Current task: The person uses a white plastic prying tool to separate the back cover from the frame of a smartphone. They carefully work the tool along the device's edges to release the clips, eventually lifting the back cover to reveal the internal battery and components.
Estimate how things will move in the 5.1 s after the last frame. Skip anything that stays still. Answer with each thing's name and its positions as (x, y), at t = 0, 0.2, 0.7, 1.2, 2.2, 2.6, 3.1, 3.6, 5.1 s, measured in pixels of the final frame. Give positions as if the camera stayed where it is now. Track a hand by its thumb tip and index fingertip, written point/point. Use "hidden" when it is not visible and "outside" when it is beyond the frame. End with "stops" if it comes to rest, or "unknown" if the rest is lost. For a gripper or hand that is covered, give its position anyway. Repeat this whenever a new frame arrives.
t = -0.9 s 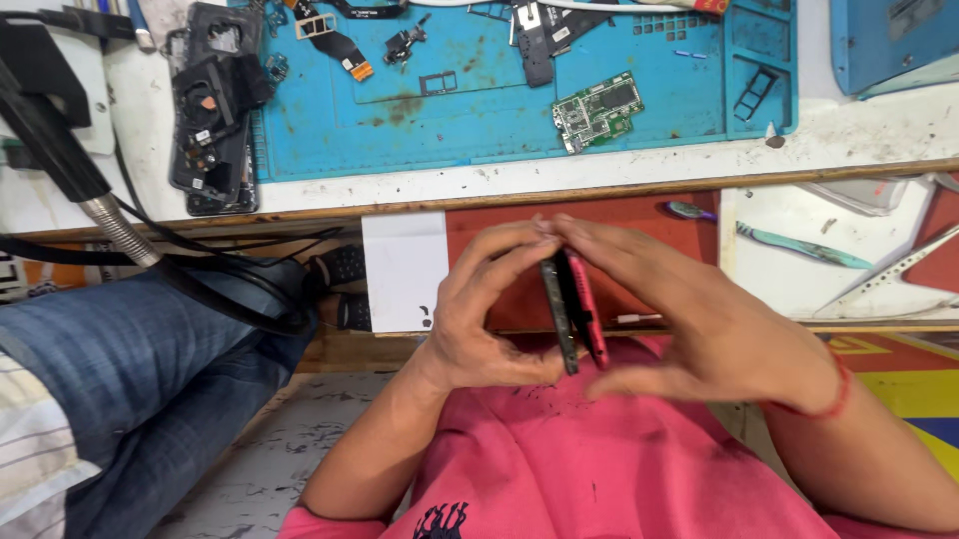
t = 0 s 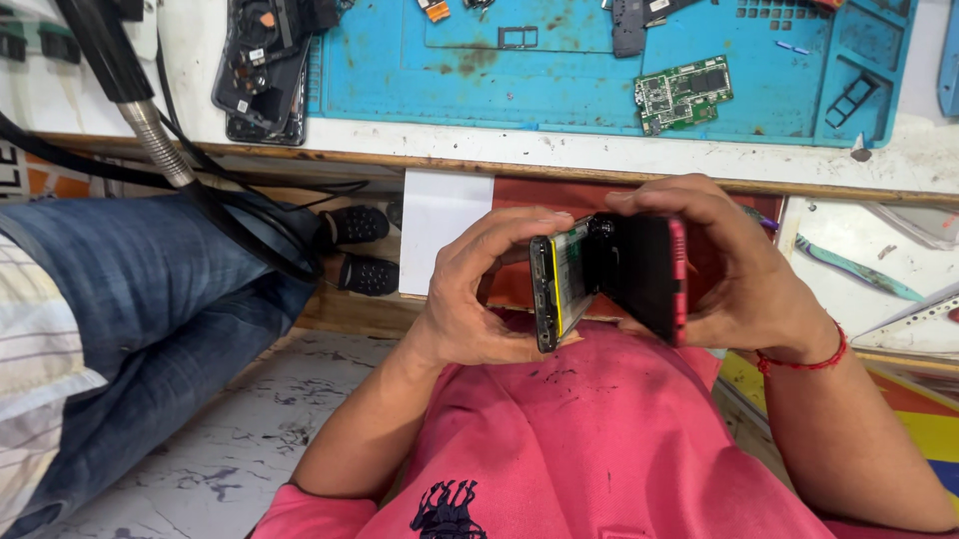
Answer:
smartphone body with exposed battery: (563, 281) (550, 280) (524, 272) (524, 253) (590, 252) (577, 262) (561, 275) stops
red phone back cover with black interior: (647, 275) (658, 273) (672, 269) (749, 276) (855, 247) (725, 233) (633, 201) (430, 74) (462, 78)
left hand: (573, 338)/(555, 219) (560, 337)/(537, 218) (523, 335)/(489, 217) (480, 259)/(472, 204) (550, 251)/(502, 212) (556, 229)/(579, 218) (491, 209)/(511, 196) (349, 147)/(365, 136) (302, 109)/(187, 33)
right hand: (626, 333)/(638, 203) (631, 333)/(647, 205) (639, 326)/(668, 207) (705, 333)/(775, 217) (826, 309)/(910, 192) (698, 307)/(740, 152) (649, 295)/(674, 134) (733, 429)/(783, 364) (732, 338)/(775, 314)

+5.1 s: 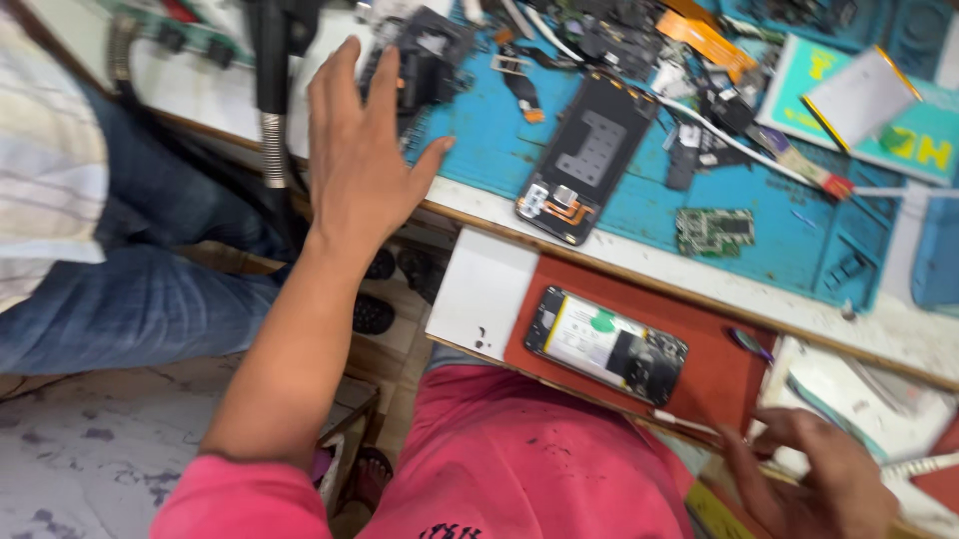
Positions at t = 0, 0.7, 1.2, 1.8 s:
white pull-out desk tray with red mat: (712, 362) (712, 362) (691, 372) (702, 404)
left hand: (443, 137)/(391, 56) (422, 102)/(365, 32) (435, 310)/(434, 284) (419, 393)/(434, 376)
right hand: (735, 439)/(781, 425) (784, 422)/(869, 408) outside/(852, 494) outside

